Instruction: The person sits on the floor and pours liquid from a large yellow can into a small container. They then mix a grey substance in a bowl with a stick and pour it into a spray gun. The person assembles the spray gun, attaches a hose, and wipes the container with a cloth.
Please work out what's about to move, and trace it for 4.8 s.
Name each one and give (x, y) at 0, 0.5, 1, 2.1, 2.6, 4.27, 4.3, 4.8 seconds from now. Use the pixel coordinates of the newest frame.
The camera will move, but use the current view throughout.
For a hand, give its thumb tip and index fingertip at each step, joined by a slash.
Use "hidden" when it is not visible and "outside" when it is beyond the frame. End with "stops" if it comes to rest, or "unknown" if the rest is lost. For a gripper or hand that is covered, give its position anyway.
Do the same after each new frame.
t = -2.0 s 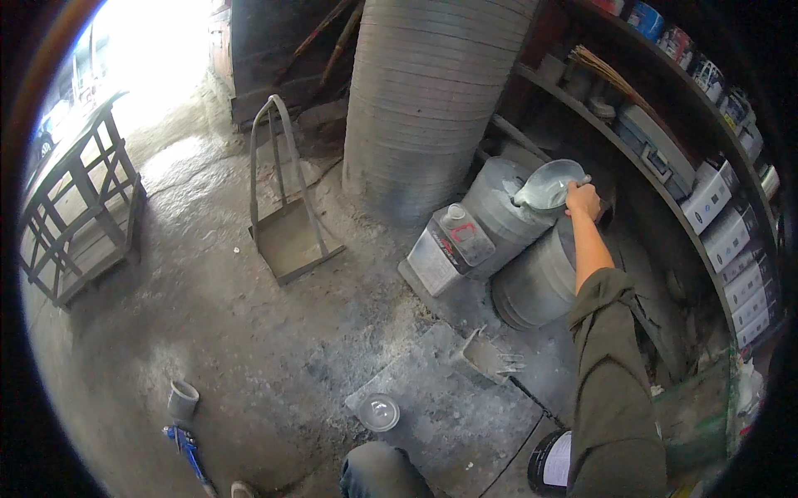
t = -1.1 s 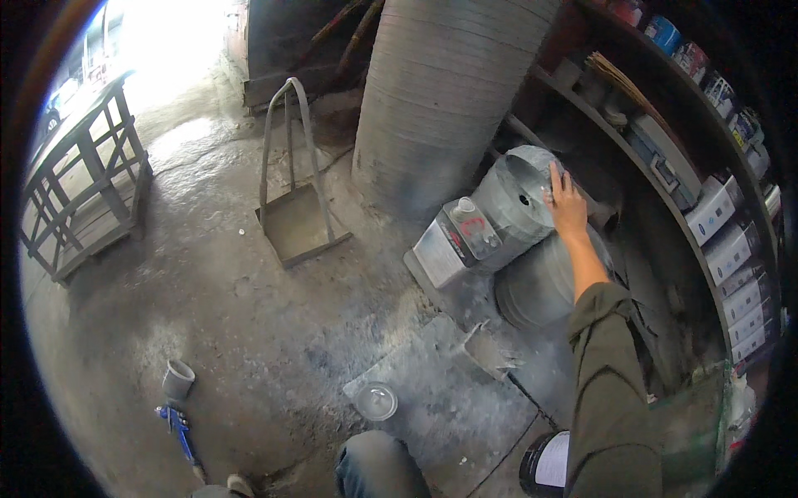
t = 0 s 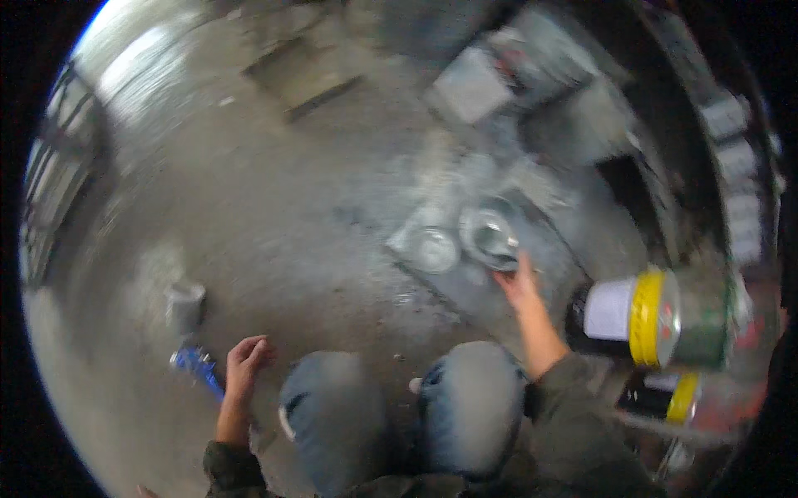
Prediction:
round metal bowl: (495, 233) (525, 247) stops
wooden-handled paintbrush: (501, 247) (539, 269) stops
blue spray gun with grey cup: (192, 355) (218, 330) (207, 329) (415, 354) (422, 365) (411, 364) stops
large black and yellow can with red handle: (626, 319) (626, 319) (626, 319) (655, 343) (609, 374) (578, 361) stops
left hand: (267, 339)/(272, 336) (243, 360)/(227, 362) (217, 359)/(207, 359) (388, 363)/(374, 356) (390, 376)/(375, 368) (379, 377)/(362, 370) stops
right hand: (530, 253)/(519, 256) (568, 305)/(556, 304) (587, 336)/(583, 327) (681, 327)/(676, 341) (574, 360)/(566, 377) (512, 352)/(502, 363) stops

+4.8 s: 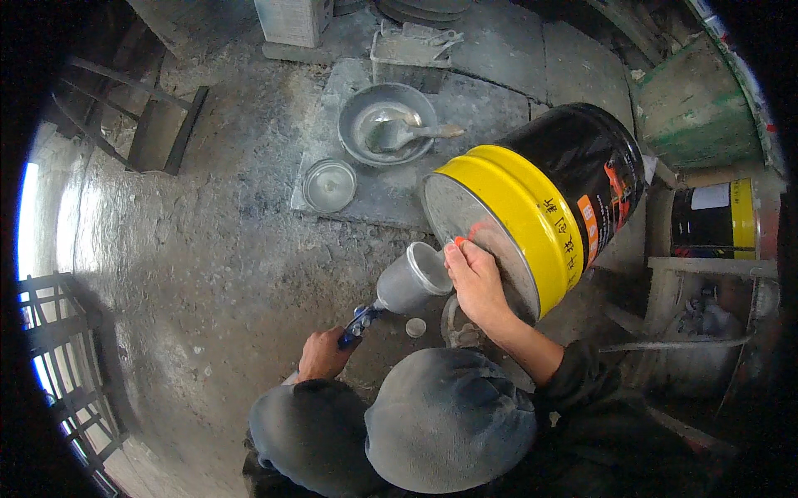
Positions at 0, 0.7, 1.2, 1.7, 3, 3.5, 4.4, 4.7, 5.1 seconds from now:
blue spray gun with grey cup: (367, 315) (383, 301) (340, 319) (274, 353) (289, 323) (309, 305) (246, 233) (233, 231) (227, 238)
round grey cup lid: (329, 186) (329, 186) (329, 186) (329, 186) (252, 280) (298, 282) hidden hidden hidden
large black and yellow can with red handle: (539, 209) (575, 196) (625, 141) (633, 134) stops
left hand: (358, 340)/(342, 342) (370, 327)/(360, 326) (342, 335)/(334, 336) (287, 370)/(279, 365) (300, 354)/(294, 363) (309, 339)/(299, 340) (247, 278)/(247, 274) (237, 272)/(233, 259) (227, 280)/(227, 273)
right hand: (447, 245)/(446, 266) (568, 186)/(570, 217) (685, 114)/(675, 122) (474, 175)/(481, 137) (295, 293)/(226, 246) (362, 289)/(267, 279) (653, 219)/(651, 207) (750, 329)/(750, 336) (750, 326)/(744, 327)

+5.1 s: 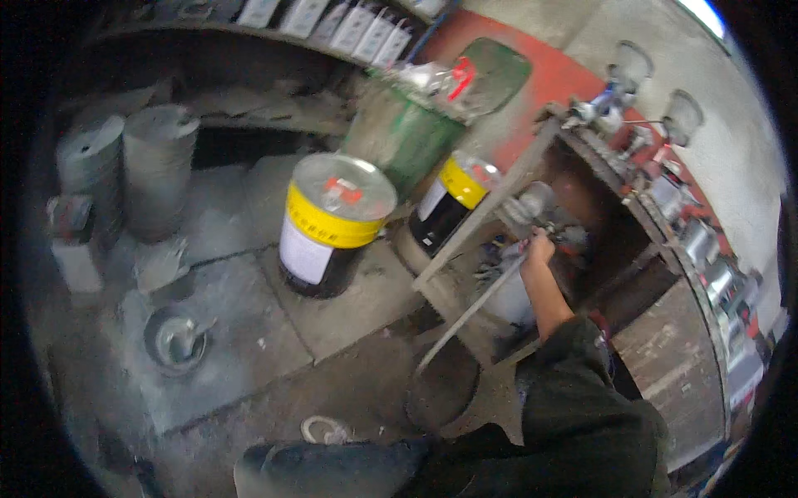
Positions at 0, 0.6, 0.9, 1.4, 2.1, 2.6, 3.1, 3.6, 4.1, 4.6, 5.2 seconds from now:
blue spray gun with grey cup: (141, 469) (117, 383) (127, 372) (163, 336) (286, 247) (275, 256) (272, 269) (271, 276) (253, 252) (191, 143) (129, 162)
round grey cup lid: hidden (83, 233) (128, 244) (221, 221) (262, 185) (248, 192) (241, 211) (250, 211) (246, 167) (281, 35) (213, 13)
grey air hose with metal coupler: (464, 319) (207, 405) (167, 400) (172, 385) (184, 425) (187, 428) (190, 424) (185, 428) (229, 391) (251, 392) (250, 392)
left hand: outside (159, 428)/(140, 422) (165, 405)/(164, 411) (173, 400)/(176, 397) (174, 420)/(190, 427) (135, 436)/(169, 418) (138, 433)/(171, 412) (135, 428)/(161, 408) (213, 387)/(215, 389) (247, 388)/(235, 385) (232, 399)/(229, 399)
right hand: (530, 227)/(528, 233) (178, 448)/(169, 429) (185, 447)/(179, 432) (173, 371)/(165, 359) (286, 259)/(292, 259) (277, 274)/(286, 271) (271, 286)/(277, 284) (272, 292)/(277, 291) (255, 269)/(262, 272) (181, 166)/(198, 175) (127, 195)/(150, 202)

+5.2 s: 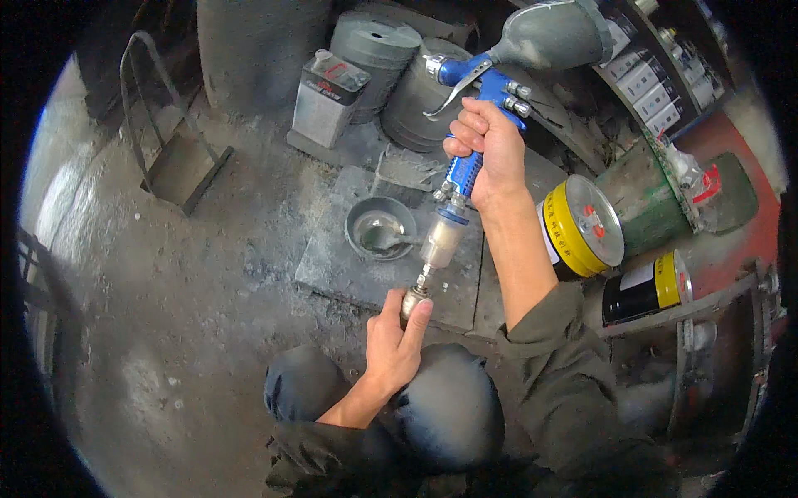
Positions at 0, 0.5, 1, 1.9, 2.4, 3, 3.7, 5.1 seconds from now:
blue spray gun with grey cup: (484, 81) (476, 94) (539, 173) (541, 157) (529, 165) (531, 164) (544, 177) (548, 182)
round grey cup lid: (596, 30) (578, 28) (613, 118) (625, 135) (622, 126) (617, 123) (609, 128) (627, 130)
grey air hose with metal coupler: (411, 309) (427, 322) (459, 307) (454, 301) (452, 298) (442, 335) (416, 401) (447, 318)
left hand: (427, 302)/(414, 301) (443, 314)/(428, 312) (476, 318)/(461, 309) (558, 203)/(570, 185) (560, 194)/(553, 189) (562, 194)/(561, 181) (549, 210)/(541, 201) (504, 249)/(484, 245)
right hand: (466, 102)/(487, 122) (462, 124)/(484, 145) (520, 177)/(519, 172) (534, 186)/(526, 175) (522, 192)/(516, 182) (515, 189)/(518, 174) (511, 199)/(514, 189) (520, 191)/(529, 182)

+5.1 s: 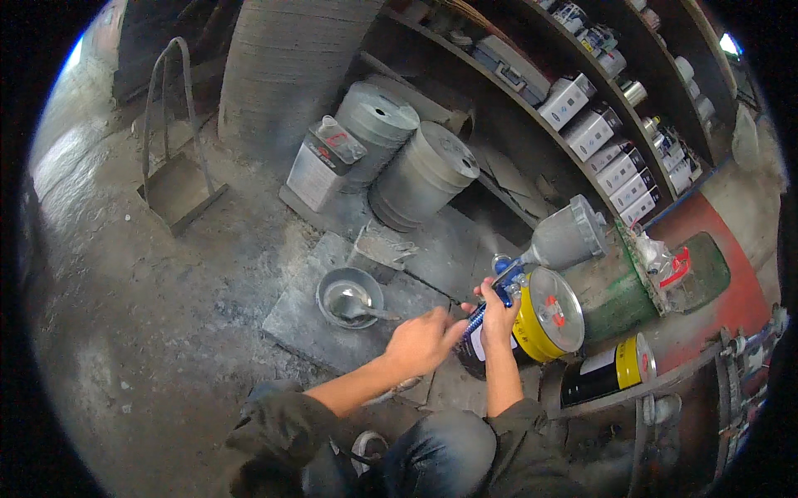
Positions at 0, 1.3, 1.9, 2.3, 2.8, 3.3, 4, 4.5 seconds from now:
blue spray gun with grey cup: (510, 273) (531, 266) (415, 320) (291, 348) (256, 381) (265, 398) (278, 378) (316, 385)
round grey cup lid: (590, 225) (596, 266) (470, 245) (272, 276) (214, 324) (217, 372) (214, 360) (183, 337)
grey air hose with metal coupler: (401, 387) (383, 362) (193, 457) (189, 451) stops
left hand: (461, 331)/(444, 325) (393, 366)/(389, 357) (182, 440)/(178, 443) (163, 396)/(164, 399) (187, 320)/(186, 314) (241, 408)/(256, 367) (221, 390)/(226, 331) (193, 359)/(176, 300)
right hand: (483, 280)/(493, 271) (524, 259)/(525, 279) (399, 345)/(402, 350) (299, 370)/(303, 369) (271, 402)/(262, 376) (289, 413)/(262, 389) (298, 401)/(284, 370) (321, 404)/(317, 374)

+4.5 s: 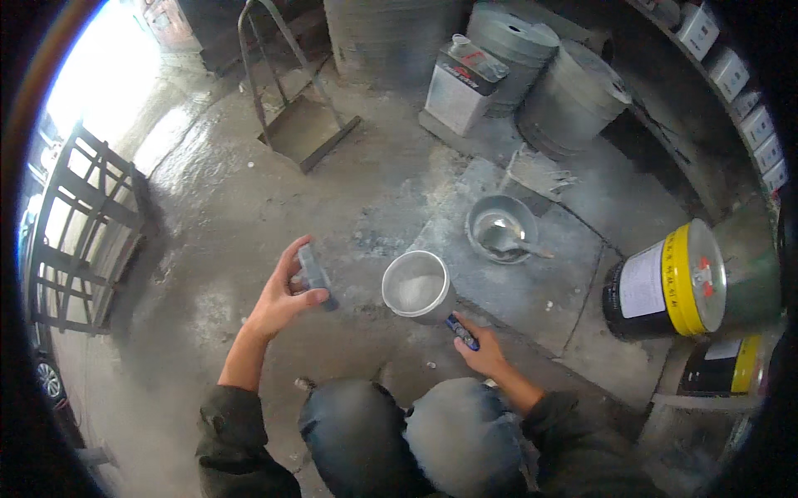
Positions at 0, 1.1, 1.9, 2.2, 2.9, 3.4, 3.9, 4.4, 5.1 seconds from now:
wooden-handled paintbrush: (520, 245) (520, 245) (520, 245) (520, 245) (523, 232) (501, 240) (509, 236) stops
blue spray gun with grey cup: (454, 321) (609, 268) (588, 290) (581, 296) stops
round grey cup lid: (315, 275) (325, 299) (381, 255) (428, 241) (473, 220) (477, 220) (486, 223) (488, 217) (484, 223)
left hand: (324, 296)/(309, 239) (334, 321)/(316, 269) (346, 253)/(370, 247) (406, 227)/(411, 236) (470, 221)/(461, 213) (474, 230)/(474, 209) (478, 225)/(487, 201) (483, 226)/(491, 194) (473, 227)/(483, 202)
right hand: (456, 342)/(457, 310) (616, 303)/(615, 270) (575, 313)/(590, 293) (570, 317)/(587, 299) (526, 225)/(527, 233) (502, 243)/(504, 240) (509, 241)/(510, 237) stops

